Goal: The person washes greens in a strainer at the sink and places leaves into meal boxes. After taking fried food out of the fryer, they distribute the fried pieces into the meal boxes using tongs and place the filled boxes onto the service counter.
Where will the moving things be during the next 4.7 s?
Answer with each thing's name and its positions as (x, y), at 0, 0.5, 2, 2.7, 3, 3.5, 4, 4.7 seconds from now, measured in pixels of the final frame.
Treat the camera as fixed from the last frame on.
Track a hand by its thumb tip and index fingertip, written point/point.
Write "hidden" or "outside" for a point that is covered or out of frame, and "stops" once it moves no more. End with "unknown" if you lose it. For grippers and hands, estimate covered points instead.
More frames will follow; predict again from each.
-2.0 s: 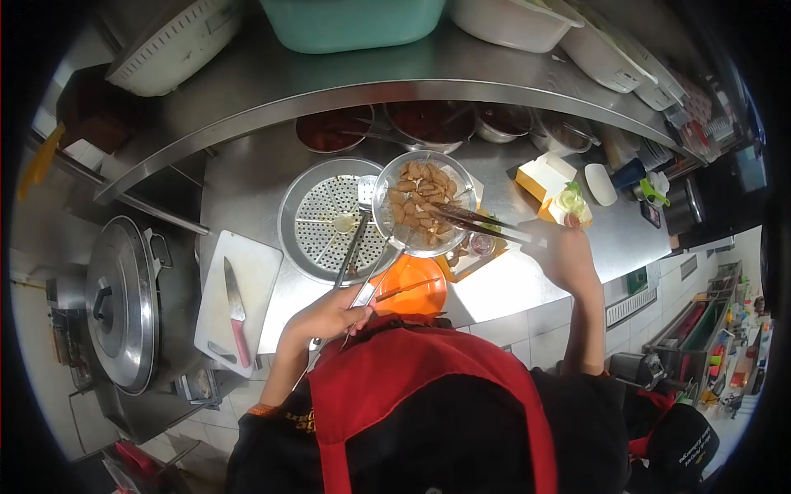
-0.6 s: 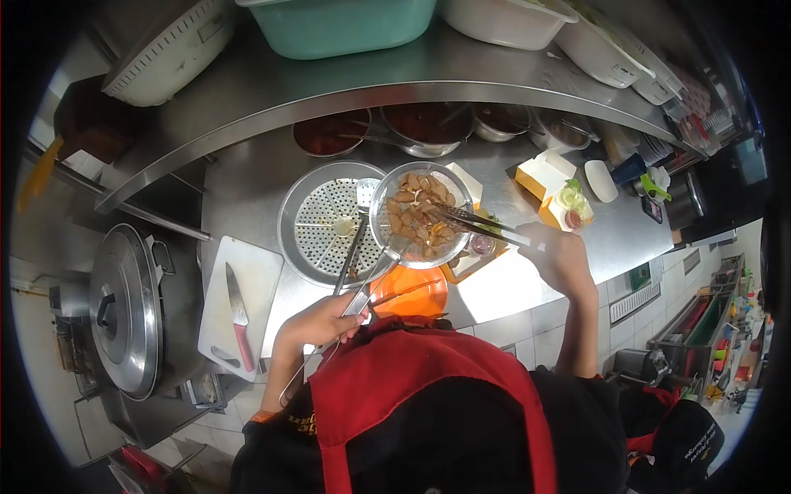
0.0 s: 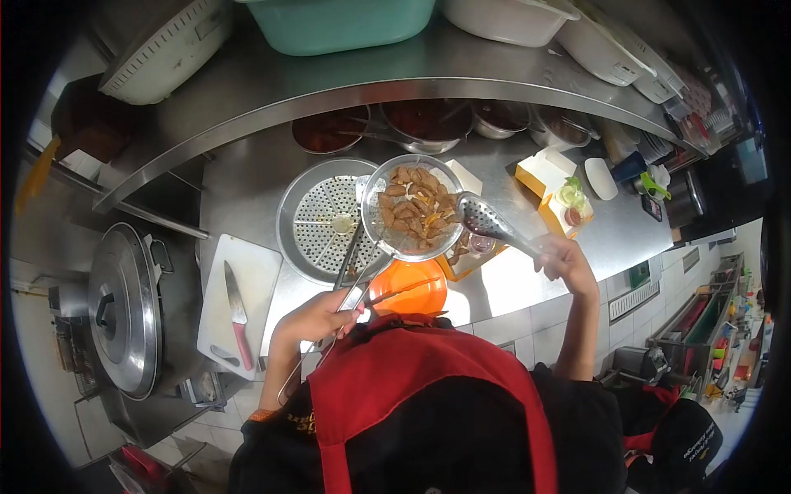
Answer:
wire mesh strainer with long handle: (414, 207) (391, 195) (411, 200) (422, 206) (423, 204) (414, 200) (405, 197) (418, 200)
metal serving tongs: (501, 228) (513, 245) (489, 239) (485, 236) (484, 240) (492, 240) (518, 250) (497, 250)
fried food pieces: (415, 205) (392, 192) (411, 196) (422, 201) (423, 200) (414, 197) (404, 194) (417, 195)
right hand: (541, 258)/(532, 247) (545, 269)/(547, 251) (527, 262)/(527, 239) (523, 258)/(527, 235) (517, 263)/(521, 239) (531, 257)/(530, 241) (553, 268)/(552, 254) (533, 269)/(533, 252)

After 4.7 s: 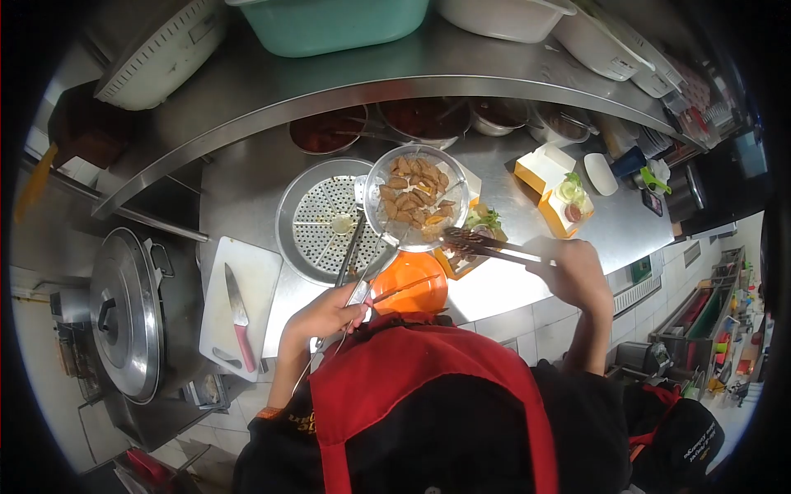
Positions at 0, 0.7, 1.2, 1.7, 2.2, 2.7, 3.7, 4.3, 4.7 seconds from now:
wire mesh strainer with long handle: (417, 199) (418, 195) (413, 195) (395, 194) (371, 198) (301, 193) (340, 200) (347, 202) (333, 196)
metal serving tongs: (497, 248) (464, 229) (471, 217) (502, 236) (435, 220) (394, 201) (413, 189) (409, 195) (411, 213)
fried food pieces: (415, 194) (416, 190) (410, 188) (392, 190) (370, 191) (300, 187) (339, 197) (346, 197) (332, 189)
left hand: (364, 307)/(370, 304) (366, 306)/(372, 301) (366, 305)/(372, 300) (350, 306)/(353, 302) (331, 314)/(337, 309) (294, 310)/(297, 306) (315, 316)/(320, 313) (317, 319)/(323, 312) (312, 314)/(318, 306)
right hand: (534, 267)/(534, 250) (500, 258)/(503, 236) (521, 251)/(523, 231) (537, 262)/(540, 240) (486, 228)/(476, 219) (431, 216)/(425, 199) (444, 206)/(445, 193) (444, 210)/(438, 191) (462, 225)/(456, 203)

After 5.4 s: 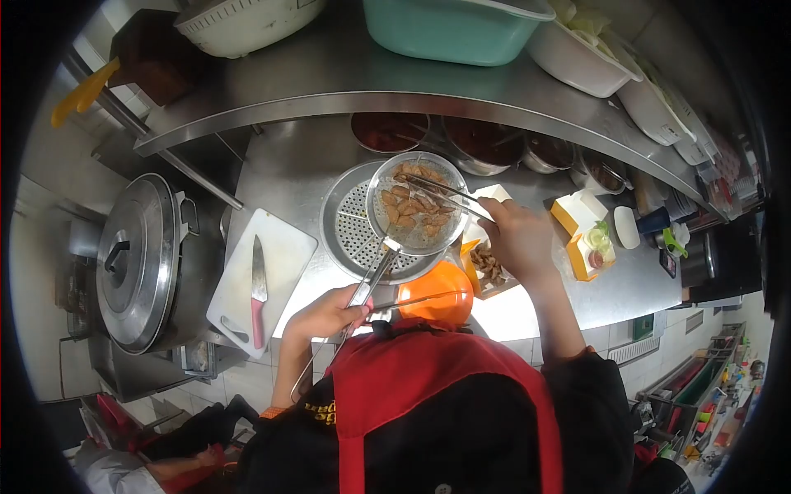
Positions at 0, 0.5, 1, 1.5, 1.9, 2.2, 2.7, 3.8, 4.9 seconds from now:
wire mesh strainer with long handle: (418, 203) (401, 196) (351, 180) (402, 157) (461, 166) (616, 234) (618, 252) (388, 198) (272, 140)
metal serving tongs: (447, 196) (471, 203) (412, 231) (397, 212) stops
fried food pieces: (417, 200) (399, 192) (347, 177) (400, 157) (466, 170) (611, 232) (587, 254) stops
left hand: (364, 310)/(370, 309) (354, 304)/(360, 299) (310, 296)/(316, 294) (383, 255)/(387, 255) (527, 312)/(525, 305) (552, 329)/(551, 320) (531, 317)/(530, 309) (309, 266)/(298, 255) (253, 198)/(248, 192)
right hand: (485, 224)/(487, 206) (509, 235)/(511, 219) (430, 263)/(441, 241) (368, 305)/(358, 309) (540, 370)/(534, 365) (618, 381)/(617, 379) (619, 355)/(620, 354) (514, 322)/(499, 315) (536, 242)/(540, 241)

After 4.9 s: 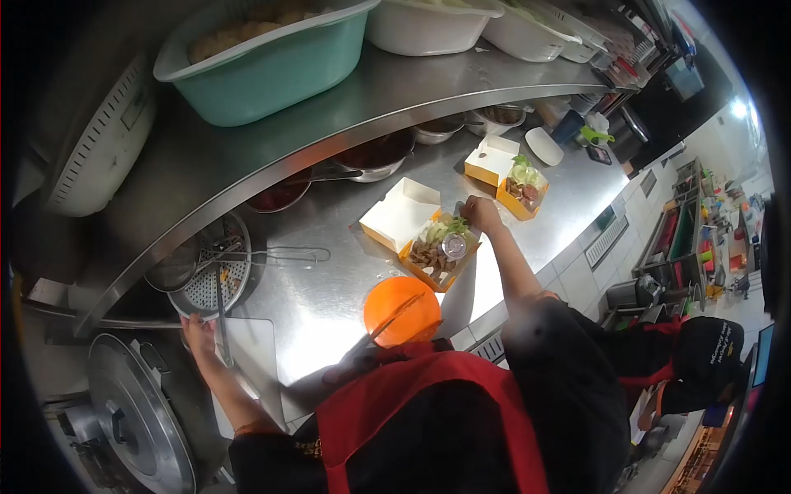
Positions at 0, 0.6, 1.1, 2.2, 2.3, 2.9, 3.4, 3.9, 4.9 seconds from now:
yellow paper meal box: (424, 235) (424, 235) (424, 235) (479, 216) (474, 216) (468, 204) (512, 202) (560, 182) (706, 277)
yellow paper meal box: (508, 177) (508, 177) (508, 177) (508, 177) (508, 177) (525, 180) (613, 222) (670, 222) (656, 347)
fried food pieces: (518, 194) (518, 194) (518, 194) (518, 194) (518, 194) (522, 202) (586, 237) (625, 273) (627, 378)
left hand: (194, 312)/(188, 307) (193, 355)/(187, 352) (334, 316)/(329, 305) (467, 231)/(451, 219) (460, 239)/(448, 222) (468, 246)/(458, 230) (480, 228)/(479, 212) (507, 175)/(521, 181) (688, 261)/(689, 268)
right hand: (464, 211)/(468, 208) (318, 170)/(317, 168) (504, 156)/(503, 151) (548, 155)/(543, 153) (551, 160)/(547, 157) (562, 188)/(557, 190) (625, 267)/(620, 262) (691, 318)/(687, 316) (606, 365)/(604, 380)

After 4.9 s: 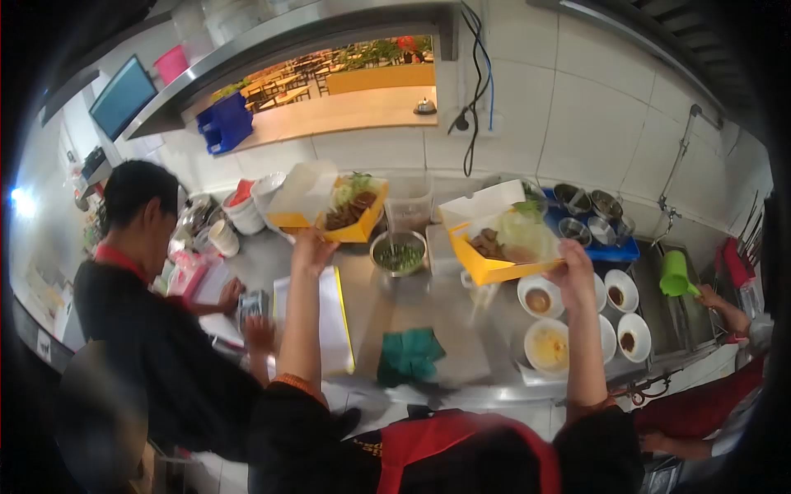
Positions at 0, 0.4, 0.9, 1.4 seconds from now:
yellow paper meal box: (331, 206) (306, 118) (327, 116) (314, 105)
yellow paper meal box: (501, 235) (380, 97) (380, 100) (370, 93)
fried food pieces: (489, 245) (376, 108) (376, 103) hidden
left hand: (312, 236)/(316, 233) (308, 123)/(306, 123) (340, 135)/(336, 126) (335, 155)/(337, 146)
right hand: (578, 259)/(572, 255) (414, 105)/(415, 107) (386, 105)/(389, 109) (351, 148)/(348, 149)

